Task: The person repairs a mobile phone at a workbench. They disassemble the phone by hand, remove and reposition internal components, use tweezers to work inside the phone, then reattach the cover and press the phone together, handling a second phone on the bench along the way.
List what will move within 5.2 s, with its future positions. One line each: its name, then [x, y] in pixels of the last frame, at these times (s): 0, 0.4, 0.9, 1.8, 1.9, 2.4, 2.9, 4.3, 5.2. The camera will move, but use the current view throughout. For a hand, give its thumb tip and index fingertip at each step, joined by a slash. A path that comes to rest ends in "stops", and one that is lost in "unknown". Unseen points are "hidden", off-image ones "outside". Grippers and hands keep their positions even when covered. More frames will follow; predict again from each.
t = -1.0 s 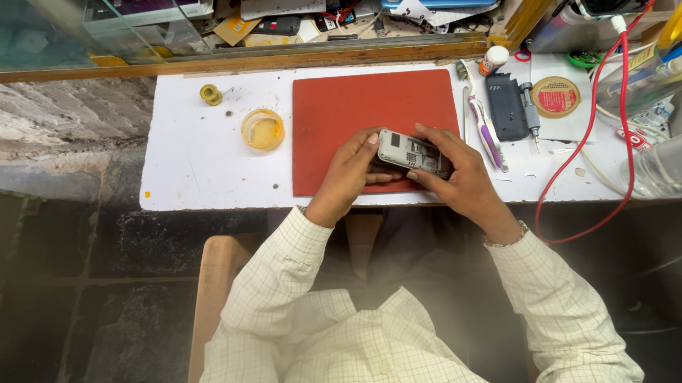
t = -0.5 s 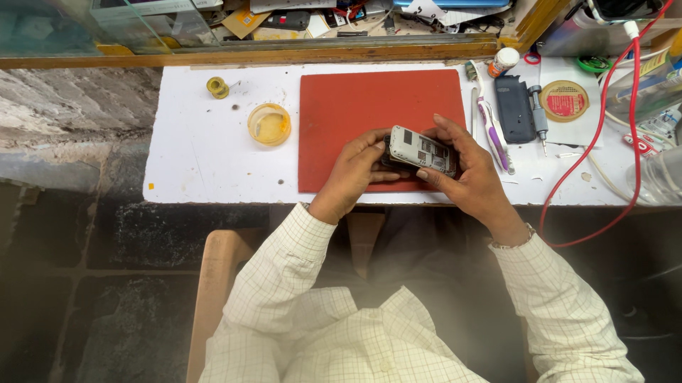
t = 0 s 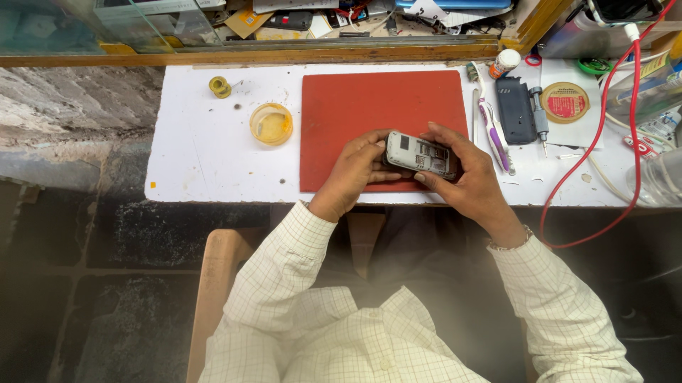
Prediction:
left hand: [380, 142]/[397, 134] [381, 148]/[398, 135] [383, 143]/[400, 133] [390, 160]/[401, 144] [391, 161]/[402, 145] [390, 163]/[394, 146] [379, 159]/[381, 144] [402, 164]/[403, 147] [399, 161]/[400, 147]
right hand: [419, 178]/[429, 125] [421, 179]/[441, 115] [418, 181]/[442, 115] [431, 162]/[434, 143] [426, 167]/[428, 147] [426, 164]/[435, 147] [446, 155]/[450, 137] [425, 163]/[430, 144] [437, 162]/[436, 142]

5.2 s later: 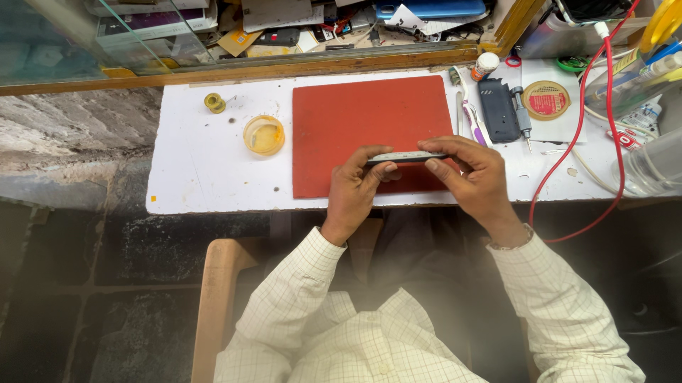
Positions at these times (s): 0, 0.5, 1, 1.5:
grey and black mobile phone: [407, 157] [406, 156] [403, 157] [391, 163]
left hand: [392, 165]/[392, 152] [386, 161]/[389, 151] [385, 163]/[388, 148] [378, 175]/[375, 154]
right hand: [428, 164]/[426, 145] [434, 164]/[431, 145] [434, 162]/[429, 148] [421, 175]/[417, 169]

